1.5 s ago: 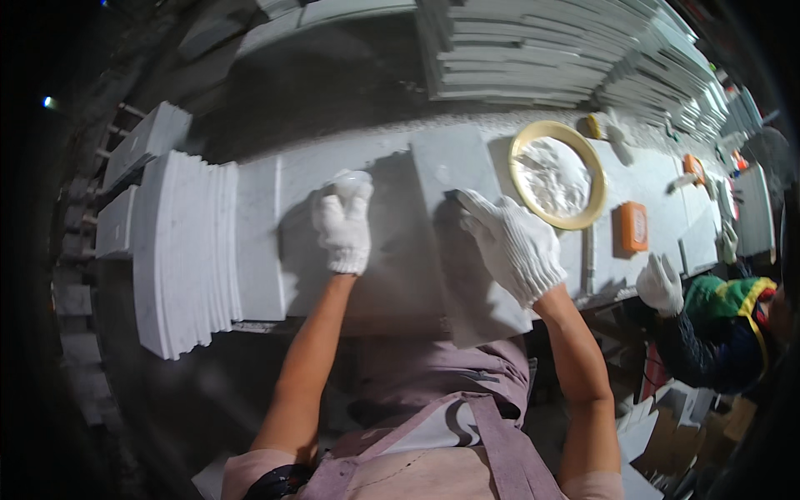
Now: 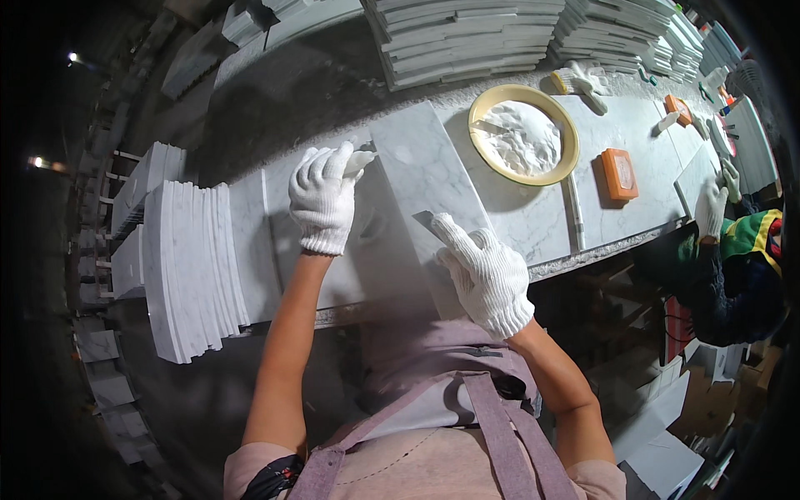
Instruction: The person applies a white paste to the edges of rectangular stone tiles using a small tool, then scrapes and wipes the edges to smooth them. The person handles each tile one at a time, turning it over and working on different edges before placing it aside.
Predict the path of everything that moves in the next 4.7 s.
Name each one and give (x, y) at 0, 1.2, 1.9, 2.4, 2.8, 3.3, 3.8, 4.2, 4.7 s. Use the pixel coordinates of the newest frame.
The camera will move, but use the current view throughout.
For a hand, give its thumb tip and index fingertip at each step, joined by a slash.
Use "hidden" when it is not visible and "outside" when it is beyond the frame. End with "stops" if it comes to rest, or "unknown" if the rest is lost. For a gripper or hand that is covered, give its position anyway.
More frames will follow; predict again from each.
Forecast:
small plastic glue bottle: (355, 161) (370, 156) (373, 156) (375, 154) (335, 157) (320, 149) (331, 150) stops
flat metal scraper blade: (428, 221) (425, 222) (425, 222) (426, 222) (425, 223) (434, 220) (434, 220) (421, 212) (350, 281)
left hand: (351, 175)/(344, 147) (355, 156)/(359, 141) (353, 154)/(365, 139) (356, 157)/(361, 140) (337, 163)/(322, 146) (323, 148)/(308, 145) (315, 167)/(287, 156) (425, 269)/(402, 231) (449, 267)/(432, 231)
right hand: (444, 259)/(435, 215) (445, 258)/(438, 218) (442, 258)/(437, 216) (444, 260)/(437, 216) (437, 262)/(437, 217) (448, 265)/(449, 209) (443, 264)/(453, 211) (433, 247)/(421, 201) (372, 297)/(344, 263)

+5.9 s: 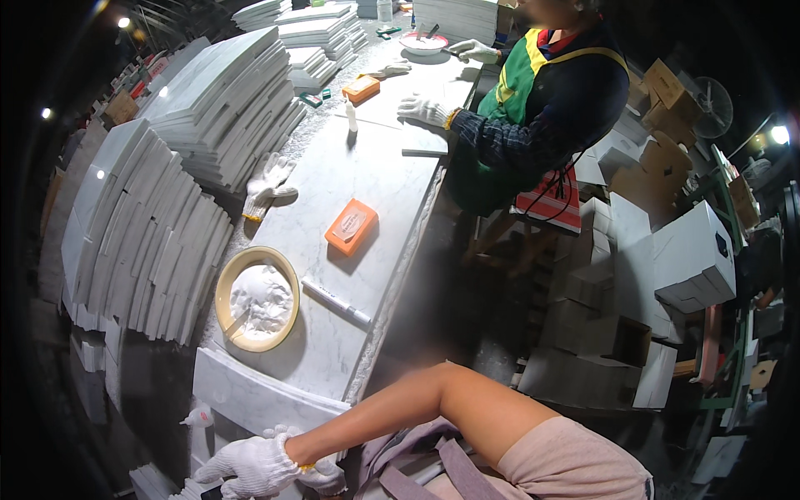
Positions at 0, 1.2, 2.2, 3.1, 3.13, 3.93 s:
flat metal scraper blade: (212, 492) (278, 442) (269, 451) (282, 454) (284, 453) hidden
left hand: (351, 405)/(333, 394) (347, 400)/(338, 394) (243, 414)/(216, 409) (244, 397)/(208, 385) (245, 398)/(209, 385) (237, 402)/(218, 390)
right hand: (228, 495)/(198, 483) (308, 442)/(303, 441) (293, 453)/(280, 442) stops

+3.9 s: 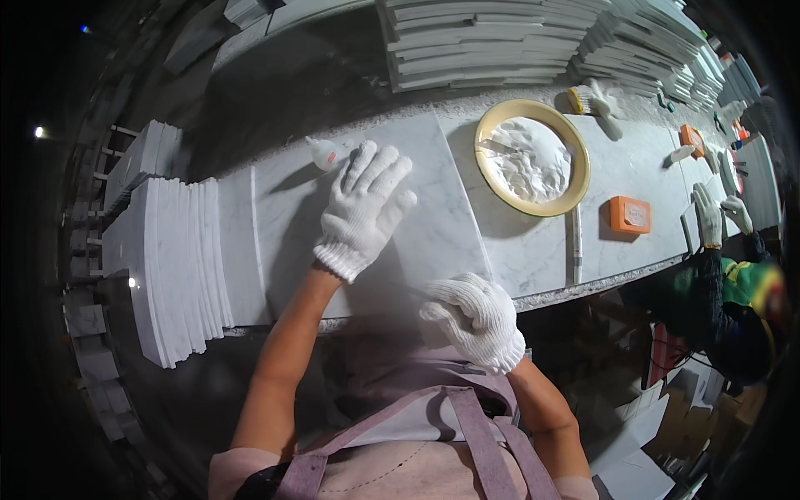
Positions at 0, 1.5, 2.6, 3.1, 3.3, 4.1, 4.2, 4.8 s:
flat metal scraper blade: hidden hidden (403, 152) (396, 152) (397, 152) (390, 176) (398, 153) (479, 206)
left hand: (405, 194)/(399, 162) (411, 97)/(395, 89) (443, 296)/(454, 268) (444, 300)/(453, 270) (443, 298)/(453, 269) (444, 294)/(454, 270) (444, 293)/(452, 269) (449, 322)/(454, 280)
right hand: (424, 311)/(424, 290) (444, 300)/(445, 280) (439, 172)/(423, 148) (430, 173)/(422, 153) (428, 174)/(420, 155) (426, 186)/(415, 169) (427, 180)/(414, 157) (497, 247)/(500, 206)

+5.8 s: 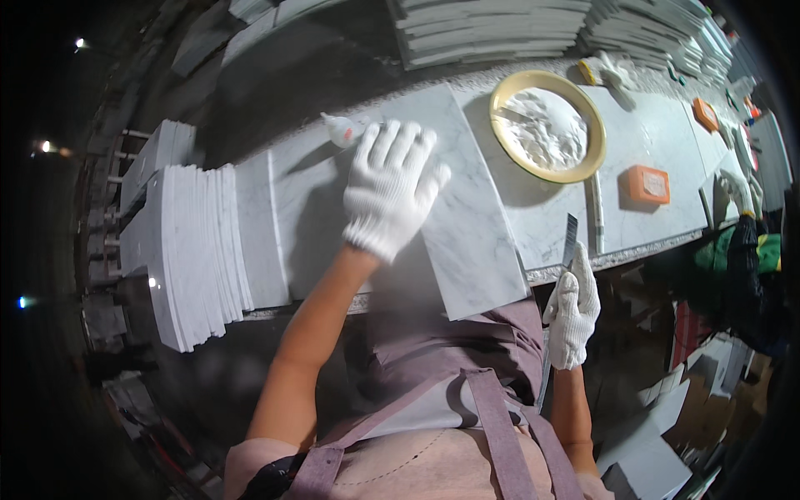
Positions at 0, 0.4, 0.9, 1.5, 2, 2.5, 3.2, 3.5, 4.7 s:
flat metal scraper blade: (570, 240) (555, 247) (460, 154) (448, 158) (435, 137) (418, 136) (395, 125) (395, 118) (387, 139)
left hand: (450, 178)/(438, 141) (464, 220)/(448, 183) (486, 316)/(481, 285) (483, 314)/(483, 288) (480, 315)/(480, 287) (481, 317)/(479, 291) (478, 314)/(455, 288) stops
right hand: (565, 276)/(573, 250) (559, 280)/(565, 250) (493, 184)/(480, 156) (492, 175)/(463, 156) (473, 159)/(453, 136) (448, 149)/(434, 136) (426, 144)/(416, 134) (421, 137)/(413, 129) (416, 151)/(407, 147)

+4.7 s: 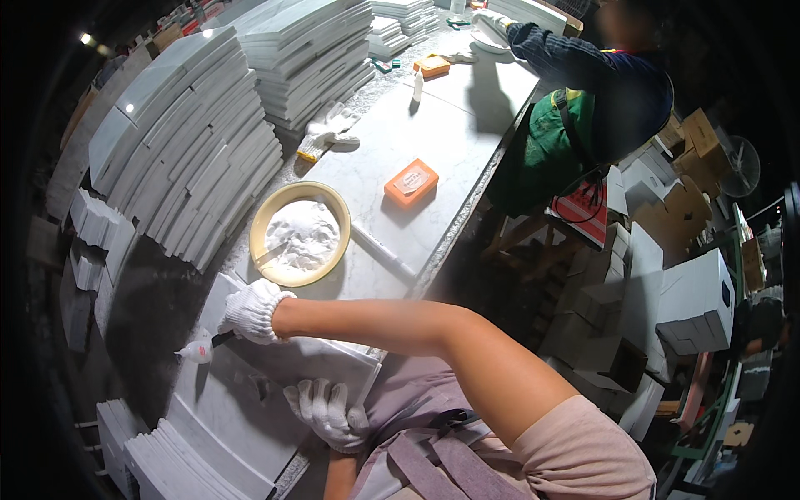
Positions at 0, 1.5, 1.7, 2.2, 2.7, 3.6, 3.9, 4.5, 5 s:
flat metal scraper blade: (222, 337) (216, 322) (256, 361) (312, 349) (380, 332) (388, 328) (396, 329) (408, 313) (403, 310)
small worn sandpaper piece: (261, 389) (261, 389) (261, 389) (261, 389) (270, 372) (292, 334) (188, 273) (205, 284) (216, 316)
left hand: (358, 403)/(342, 398) (359, 399)/(346, 387) (363, 400)/(350, 389) (290, 386)/(276, 374) (281, 404)/(255, 390) (291, 371)/(282, 357) (188, 284)/(190, 277) (203, 311)/(196, 295) (227, 333)/(228, 325)
right hand: (244, 331)/(239, 331) (237, 318)/(229, 315) (275, 346)/(263, 343) (340, 396)/(290, 368) (395, 360)/(378, 350) (382, 357)/(377, 345) (392, 359)/(384, 348) (399, 346)/(396, 329) (399, 343)/(392, 332)

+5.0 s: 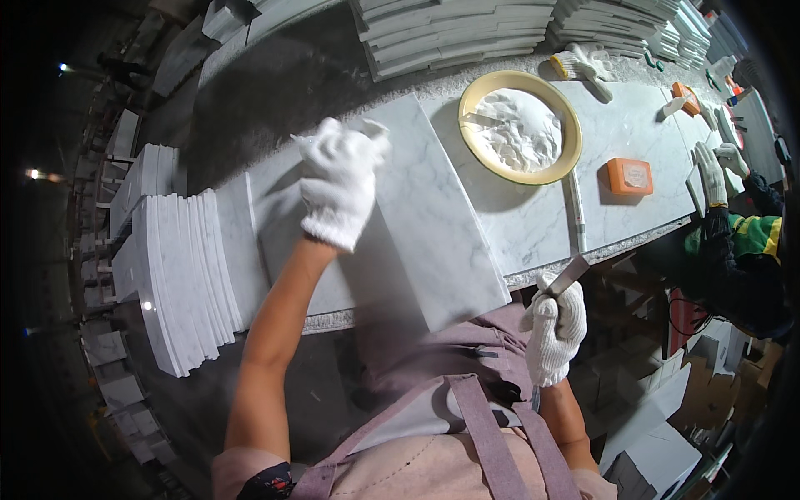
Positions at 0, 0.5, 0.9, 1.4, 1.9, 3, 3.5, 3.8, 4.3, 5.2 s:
flat metal scraper blade: (568, 276) (566, 281) (569, 276) (537, 265) (579, 277) (571, 261) (571, 261) (569, 259) (571, 263) (579, 265)
small worn sandpaper piece: (374, 130) (380, 132) (378, 132) (368, 143) (369, 127) (411, 172) (408, 155) (412, 150) (416, 150) (463, 217)
left hand: (372, 155)/(380, 148) (365, 163)/(377, 159) (370, 160)/(379, 148) (358, 154)/(362, 153) (356, 151)/(364, 140) (386, 211)/(391, 180) (389, 182)/(402, 176) (394, 179)/(406, 174) (389, 183)/(408, 179) (451, 235)/(457, 229)
right hand: (540, 300)/(538, 284) (540, 305)/(536, 288) (542, 303)/(539, 285) (521, 294)/(531, 272) (552, 301)/(543, 283) (551, 288)/(545, 274) (551, 288)/(543, 276) (547, 286)/(541, 272) (549, 291)/(543, 274) (554, 296)/(548, 277)

